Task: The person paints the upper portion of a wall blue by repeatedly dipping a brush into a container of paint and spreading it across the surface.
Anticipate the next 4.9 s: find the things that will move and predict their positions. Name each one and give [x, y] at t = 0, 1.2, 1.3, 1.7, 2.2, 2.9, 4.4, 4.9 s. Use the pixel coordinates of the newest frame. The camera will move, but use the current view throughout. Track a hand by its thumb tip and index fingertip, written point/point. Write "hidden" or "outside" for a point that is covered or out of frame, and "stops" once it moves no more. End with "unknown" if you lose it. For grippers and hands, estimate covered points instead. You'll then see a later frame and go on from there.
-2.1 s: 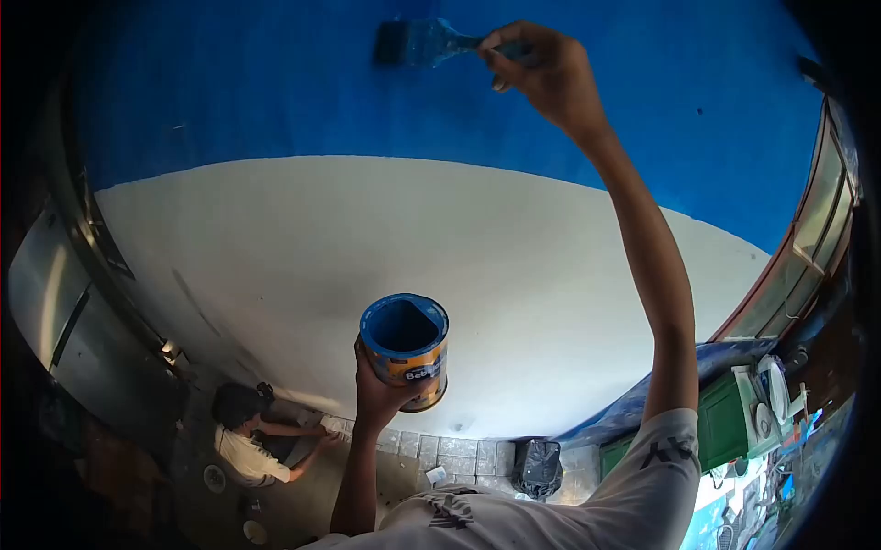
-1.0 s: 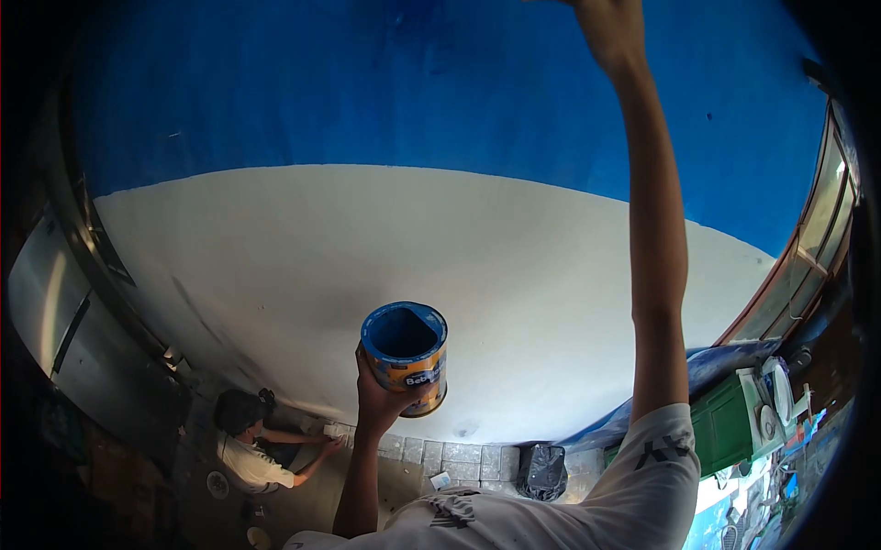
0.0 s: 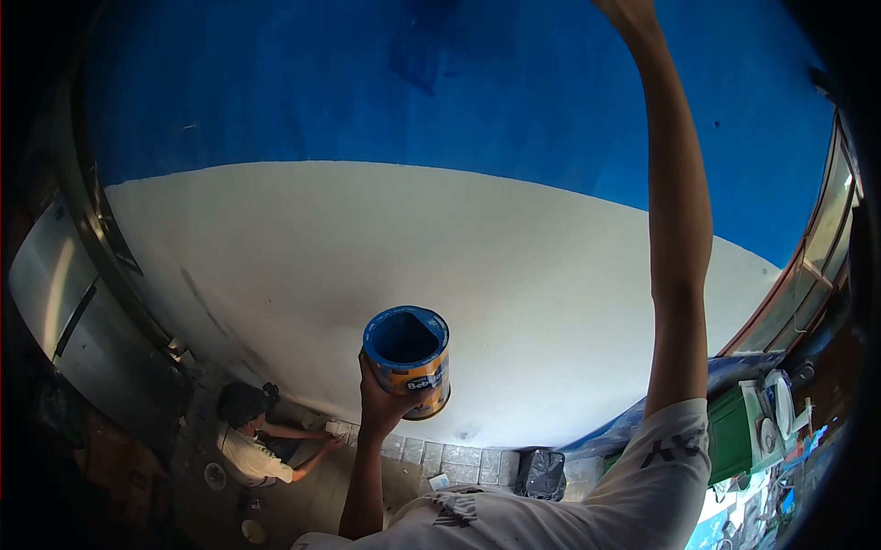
blue-stained paintbrush: hidden [480, 38] [495, 25] [472, 12] [479, 26] [464, 22] [514, 28] [520, 37]
right hand: outside [518, 4]/[524, 22] outside/[534, 9] outside outside/[521, 22] outside/[495, 16] [537, 15]/[535, 18] [544, 36]/[543, 39]

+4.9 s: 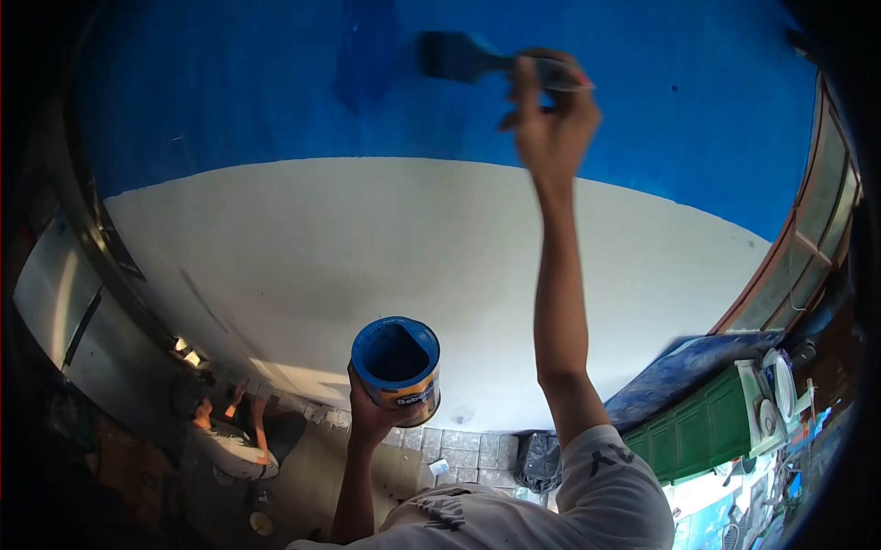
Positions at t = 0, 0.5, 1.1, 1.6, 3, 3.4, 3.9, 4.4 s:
open can of blue paint: [398, 370] [393, 373] [397, 365] [403, 369] [386, 389] [384, 392] [381, 395] hidden
blue-stained paintbrush: [493, 62] [480, 56] [431, 93] [494, 182] [461, 90] [447, 135] [432, 117] [395, 215]
left hand: [425, 406]/[374, 353] [421, 411]/[369, 358] [415, 406]/[374, 345] [418, 408]/[384, 349] [404, 420]/[369, 375] unknown
right hand: [519, 60]/[518, 62] [517, 49]/[511, 55] [474, 83]/[467, 79] [543, 193]/[535, 176] [531, 28]/[533, 43] [485, 77]/[492, 89] [462, 59]/[478, 78] [378, 273]/[388, 253]

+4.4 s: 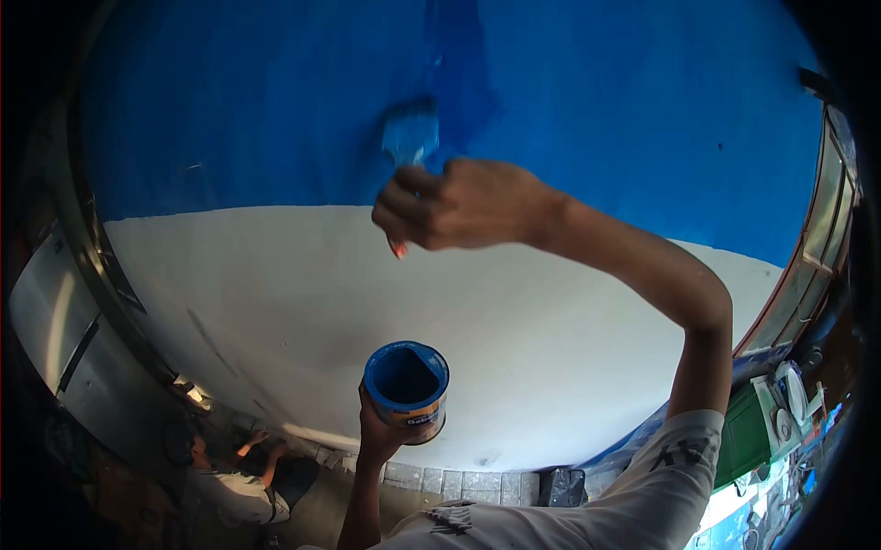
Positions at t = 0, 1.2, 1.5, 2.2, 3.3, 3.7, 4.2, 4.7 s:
open can of blue paint: hidden [416, 374] [440, 379] [453, 385] [431, 374] [437, 373] [483, 365] [549, 362]
blue-stained paintbrush: [409, 154] [443, 164] [475, 360] [459, 385] [471, 365] [452, 377] [507, 366] [596, 362]
right hand: [394, 220]/[403, 198] [470, 128]/[472, 129] [484, 353]/[483, 350] [463, 395]/[458, 378] [477, 370]/[477, 357] [455, 392]/[454, 372] [504, 376]/[504, 358] [601, 366]/[603, 354]

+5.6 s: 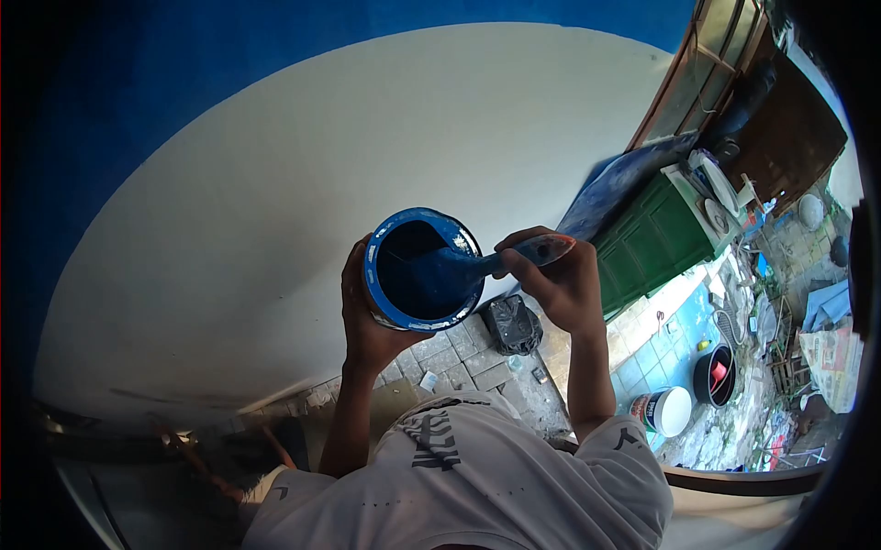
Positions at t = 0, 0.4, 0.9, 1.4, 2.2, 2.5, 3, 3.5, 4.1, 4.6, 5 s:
open can of blue paint: [421, 271] [413, 269] [409, 290] [372, 306] [366, 282] [360, 282] [349, 275] [337, 284] [282, 281] [277, 294] [225, 273]
blue-stained paintbrush: [479, 267] [477, 249] [424, 296] [420, 317] [421, 263] [424, 239] [406, 239] [393, 228] [339, 227] [306, 184] [182, 93]
left hand: [444, 321]/[371, 244] [435, 320]/[358, 248] [424, 316]/[356, 266] [364, 307]/[303, 284] [397, 324]/[307, 274] [395, 324]/[304, 277] [388, 319]/[295, 273] [380, 324]/[287, 280] [336, 324]/[230, 284] [327, 335]/[226, 294] [285, 315]/[179, 269]
right hand: [503, 256]/[500, 250] [518, 231]/[510, 229] [424, 312]/[422, 289] [458, 350]/[428, 330] [446, 258]/[440, 240] [466, 206]/[457, 209] [443, 209]/[433, 210] [432, 200]/[424, 202] [385, 196]/[377, 196] [370, 161]/[357, 151] [227, 48]/[232, 46]

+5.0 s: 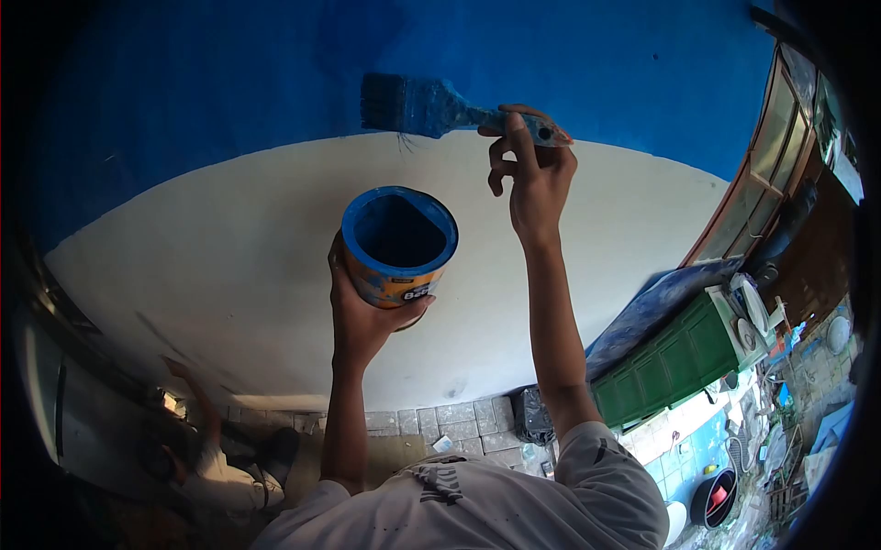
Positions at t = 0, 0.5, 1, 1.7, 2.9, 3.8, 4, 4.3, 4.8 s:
open can of blue paint: [398, 250] [387, 272] [413, 305] [418, 308] [427, 316] [420, 318] [416, 319] [429, 320] [439, 323]
blue-stained paintbrush: [460, 114] [475, 100] [429, 96] [484, 90] [498, 63] [518, 71] [536, 62] [551, 119] [582, 136]
left hand: [433, 301]/[353, 230] [421, 318]/[351, 254] [441, 348]/[389, 290] [443, 351]/[391, 290] [450, 365]/[400, 304] [445, 363]/[393, 305] [440, 363]/[388, 305] [450, 365]/[401, 306] [460, 365]/[418, 308]
right hand: [515, 113]/[500, 108] [522, 104]/[512, 98] [453, 102]/[454, 99] [531, 105]/[529, 100] [540, 63]/[534, 63] [551, 80]/[547, 82] [575, 76]/[567, 75] [586, 137]/[580, 133] [610, 152]/[606, 146]

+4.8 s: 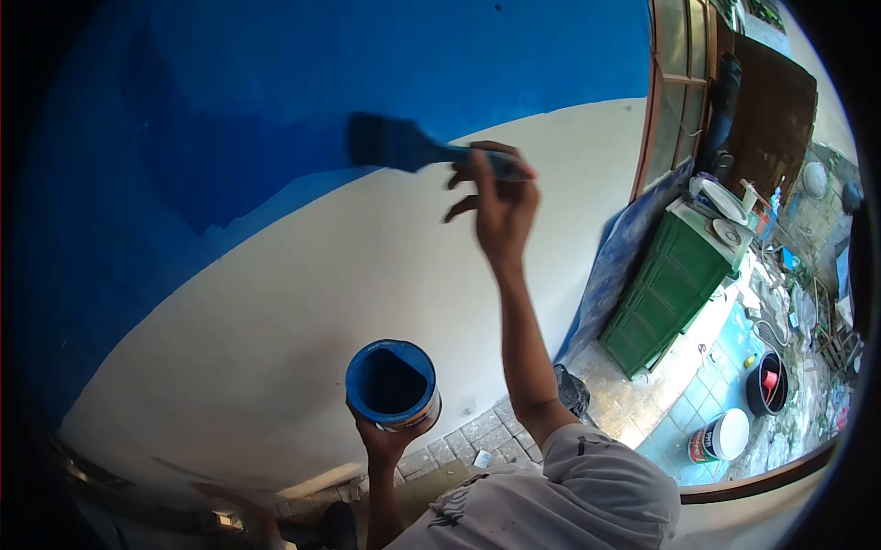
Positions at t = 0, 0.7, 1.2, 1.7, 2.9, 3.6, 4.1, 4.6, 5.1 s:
open can of blue paint: [394, 388] [417, 372] [414, 372] [379, 392] [356, 409] [362, 408] [370, 408] stops
blue-stained paintbrush: [434, 151] [371, 220] [468, 151] [334, 201] [362, 175] [324, 207] [371, 181] [283, 214] [295, 208]
left hand: [432, 419]/[369, 381] [452, 408]/[390, 367] [448, 403]/[388, 364] [419, 417]/[353, 391] [395, 434]/[331, 407] [400, 434]/[336, 405] [410, 433]/[342, 404] stops
right hand: [473, 154]/[468, 147] [386, 250]/[387, 220] [471, 186]/[481, 162] [351, 227]/[350, 211] [399, 180]/[399, 169] [359, 219]/[355, 209] [406, 185]/[402, 177] [305, 216]/[306, 204] [317, 211]/[318, 199]

